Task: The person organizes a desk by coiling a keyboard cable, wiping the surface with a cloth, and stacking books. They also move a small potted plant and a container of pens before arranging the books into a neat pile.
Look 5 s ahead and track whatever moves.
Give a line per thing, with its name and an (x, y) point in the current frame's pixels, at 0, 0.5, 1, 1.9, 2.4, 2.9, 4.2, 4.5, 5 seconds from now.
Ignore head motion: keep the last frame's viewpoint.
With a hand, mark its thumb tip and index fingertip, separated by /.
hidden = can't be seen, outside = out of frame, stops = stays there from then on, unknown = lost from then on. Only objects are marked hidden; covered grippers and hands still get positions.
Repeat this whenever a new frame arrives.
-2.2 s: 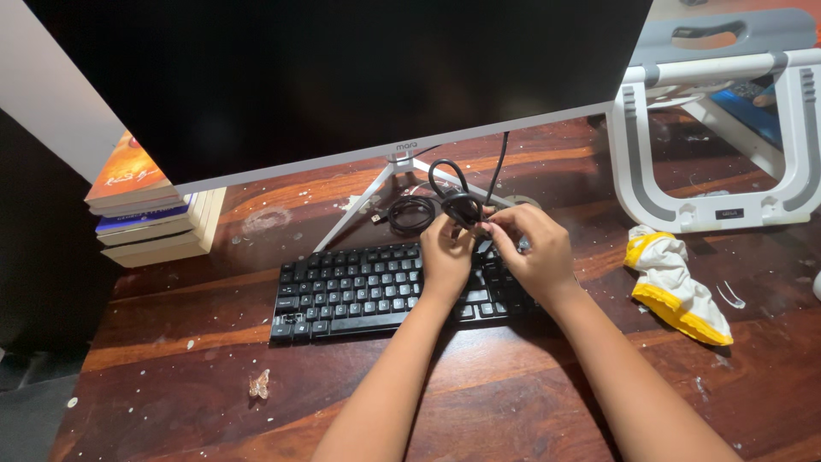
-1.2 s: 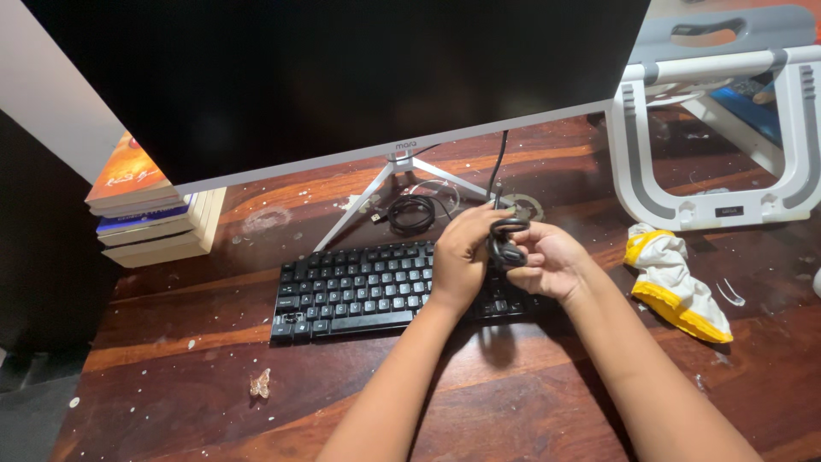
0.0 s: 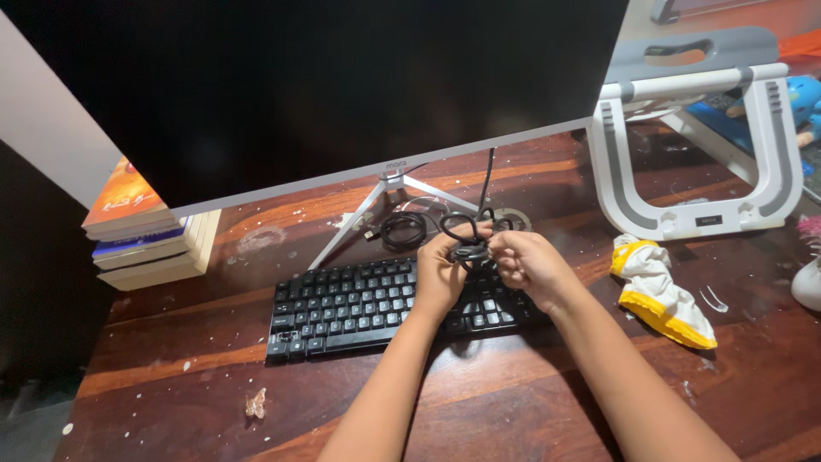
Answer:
thick black bundled cable: (470, 246) (454, 239) (457, 241) (464, 246) (475, 252) (487, 256) (565, 226) stops
white and yellow cloth: (658, 293) (658, 293) (658, 293) (658, 293) (658, 293) (658, 293) (602, 211) (487, 210) (475, 172)
black keyboard: (402, 304) (402, 304) (402, 304) (402, 304) (402, 304) (402, 304) (416, 316) (403, 316) (393, 297)
left hand: (475, 251)/(485, 230) (480, 252)/(480, 222) (480, 248)/(484, 220) (471, 250)/(474, 233) (479, 262)/(462, 217) (488, 271)/(483, 212) (507, 344)/(467, 277) (507, 341)/(462, 274) (505, 334)/(466, 262)
right hand: (496, 239)/(498, 250) (491, 244)/(488, 235) (491, 249)/(495, 241) (493, 245)/(489, 235) (497, 246)/(499, 242) (499, 237)/(493, 233) (601, 245)/(615, 214) (480, 218)/(488, 209) (430, 171)/(429, 176)

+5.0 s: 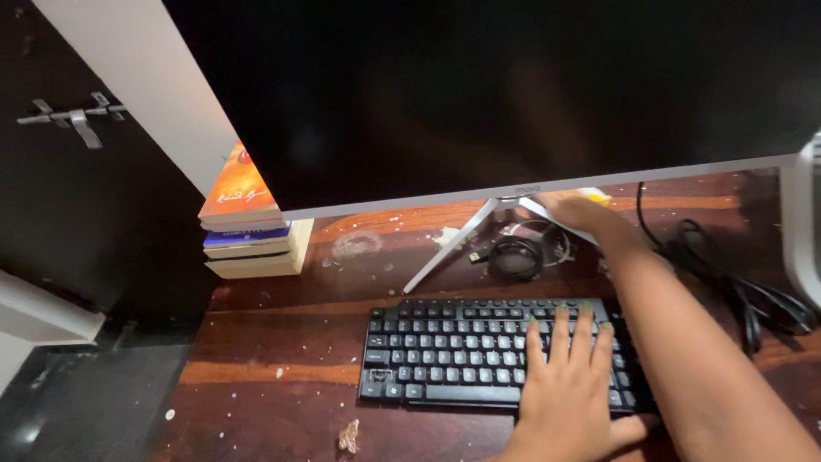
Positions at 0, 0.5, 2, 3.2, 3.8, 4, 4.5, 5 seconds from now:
white and yellow cloth: (591, 198) (592, 206) (774, 387) outside stops
black keyboard: (503, 354) (508, 350) (548, 426) (546, 408) stops
small butterfly-shaped clip: (349, 436) (349, 436) (349, 436) outside (486, 374) (530, 347) (629, 286) (629, 286)
left hand: (649, 426)/(598, 324) (647, 413)/(595, 317) outside/(509, 439) outside outside outside outside outside
right hand: (537, 193)/(533, 198) (545, 199)/(549, 200) (762, 417)/(790, 387) outside (607, 313)/(606, 291) (594, 333)/(585, 319) outside outside

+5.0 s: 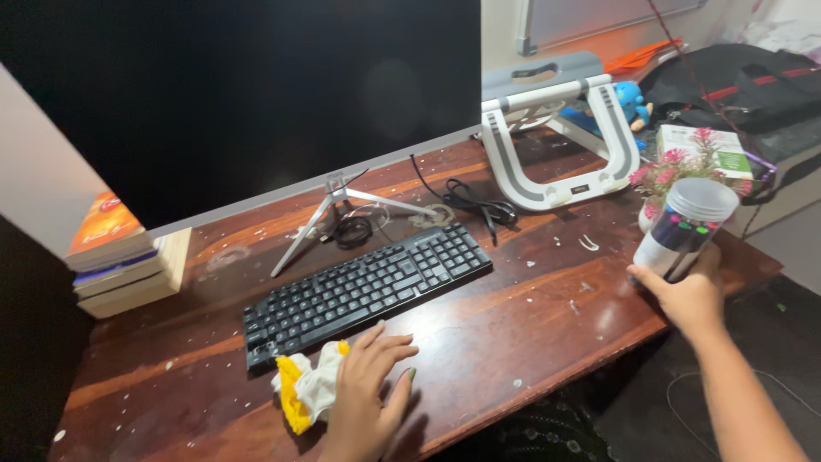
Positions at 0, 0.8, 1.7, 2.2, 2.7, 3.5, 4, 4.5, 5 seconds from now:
white and yellow cloth: (309, 386) (274, 422) (427, 339) (435, 341) (422, 335) (409, 392) (423, 409) (431, 401) (431, 416)
clear jar of pens: (680, 234) hidden (665, 253) stops
pink flowering plant in white pot: (677, 177) (677, 177) (677, 177) (674, 171) (811, 135) (439, 325) (454, 344) (463, 337) (441, 330)
left hand: (410, 379)/(409, 357) outside/(245, 426) (409, 354)/(402, 335) (421, 368)/(410, 335) (409, 357)/(398, 344) (419, 413)/(381, 367) (438, 420)/(395, 381) (428, 423)/(411, 365) (430, 408)/(418, 366)
right hand: (635, 270)/(693, 243) outside/(249, 436) (727, 237)/(749, 212) (665, 223)/(731, 189) (762, 196)/(808, 166) (469, 386)/(455, 334) (468, 418)/(472, 360) (487, 414)/(489, 366) (498, 379)/(481, 337)

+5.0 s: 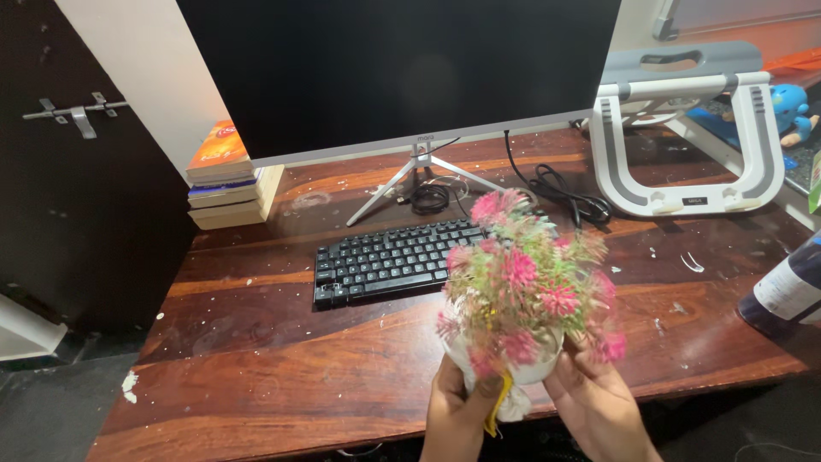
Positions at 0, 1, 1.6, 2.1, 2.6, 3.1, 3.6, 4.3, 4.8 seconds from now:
white and yellow cloth: (491, 382) (481, 379) (494, 386) (493, 397) (462, 367) (493, 409) (475, 386) (487, 404) (501, 377)
pink flowering plant in white pot: (526, 298) (525, 315) (524, 307) (527, 311) (543, 297) (512, 320) (540, 299) (546, 315) outside
left hand: (497, 372)/(488, 332) (494, 383)/(472, 346) (512, 391)/(473, 340) (502, 382)/(485, 348) (458, 359)/(467, 336) (478, 377)/(500, 362) (461, 365)/(482, 344) (480, 378)/(491, 353) (476, 378)/(491, 355)
right hand: (572, 364)/(557, 321) (575, 375)/(556, 328) (541, 380)/(530, 339) (556, 381)/(535, 345) (563, 373)/(541, 325) (537, 372)/(543, 331) (548, 365)/(550, 324) (552, 367)/(564, 358) outside

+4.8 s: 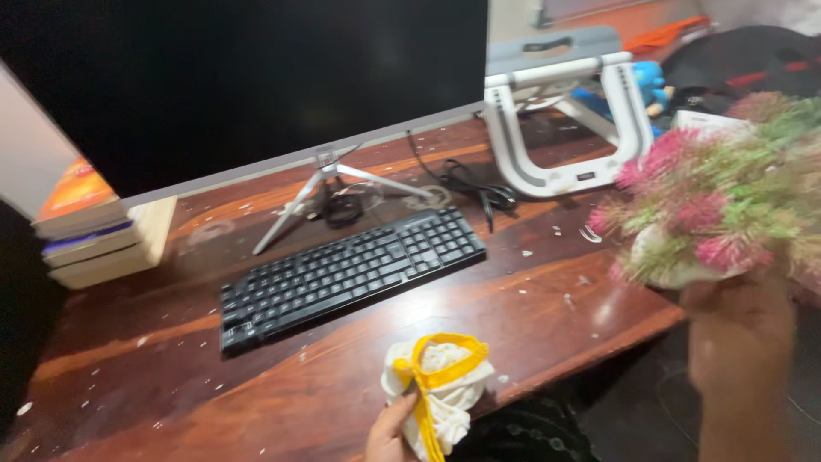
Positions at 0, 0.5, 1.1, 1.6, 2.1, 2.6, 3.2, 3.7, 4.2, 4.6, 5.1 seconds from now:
white and yellow cloth: (436, 385) (430, 372) (429, 370) (411, 369) (356, 309) (407, 265) (356, 294) (326, 293) (329, 286) (329, 289) (329, 293)
black keyboard: (353, 278) (353, 278) (353, 278) (353, 278) (353, 278) (361, 260) (370, 247) (383, 244) stops
pink flowering plant in white pot: (712, 212) (796, 228) (775, 219) (698, 258) hidden hidden hidden hidden hidden hidden hidden
pink book: hidden hidden hidden hidden hidden hidden hidden hidden (101, 221) (95, 223) (84, 246)
stack of three paperbacks: (103, 255) (103, 255) (103, 255) (103, 255) (103, 255) (103, 255) (103, 255) (103, 255) (103, 255) (97, 245) (83, 270)
left hand: (411, 392)/(425, 364) (407, 378)/(417, 356) (401, 376)/(416, 359) (386, 380)/(400, 351) (314, 387)/(294, 352) (314, 359)/(282, 326) (309, 347)/(283, 313) (184, 281)/(76, 284) (171, 247)/(45, 261) (160, 244)/(34, 260) (164, 271)/(33, 291)
right hand: (723, 282)/(747, 249) (752, 274)/(794, 263) (729, 268)/(766, 249) (452, 366)/(458, 318) (380, 329)/(359, 302) (418, 283)/(415, 254) (359, 318)/(361, 281) (322, 314)/(326, 280) (326, 306)/(329, 275) (328, 307)/(329, 276) (331, 313)/(330, 282)

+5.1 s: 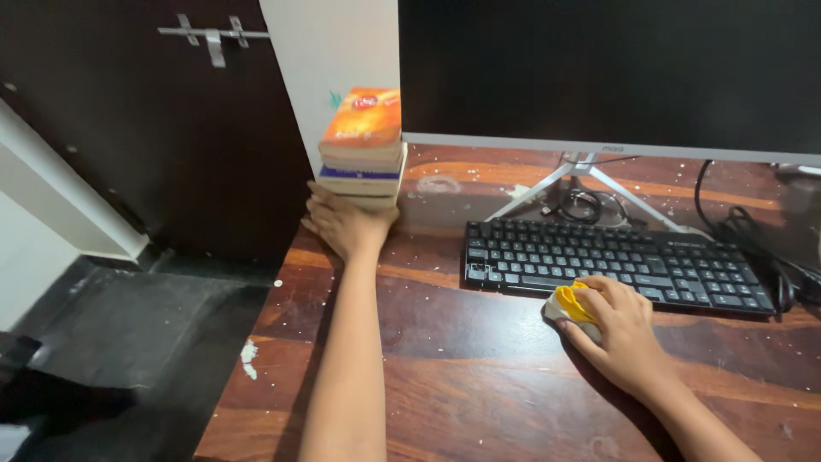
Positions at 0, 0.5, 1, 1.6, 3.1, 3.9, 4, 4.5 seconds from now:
white and yellow cloth: (570, 305) (574, 311) (578, 318) (581, 323) (722, 299) (685, 305) (693, 304) (684, 305)
orange book: (364, 119) (356, 155) (360, 201) (378, 234) (590, 283) (613, 289) stops
pink book: (362, 162) (361, 209) (375, 270) (460, 324) (460, 324) (539, 292) (568, 300) (585, 285)
stack of three paperbacks: (361, 185) (361, 246) (371, 328) (534, 461) stops
left hand: (395, 207)/(305, 184) (395, 253)/(294, 230) (399, 315)/(288, 287) (416, 364)/(339, 274) (603, 370)/(604, 315) (515, 334)/(530, 297) (562, 328)/(575, 295) (486, 340)/(464, 246)
right hand: (566, 328)/(573, 294) (571, 336)/(580, 299) (575, 341)/(584, 302) (577, 347)/(586, 307) (712, 304)/(724, 294) (677, 315)/(692, 301) (685, 316)/(698, 302) (677, 320)/(691, 301)

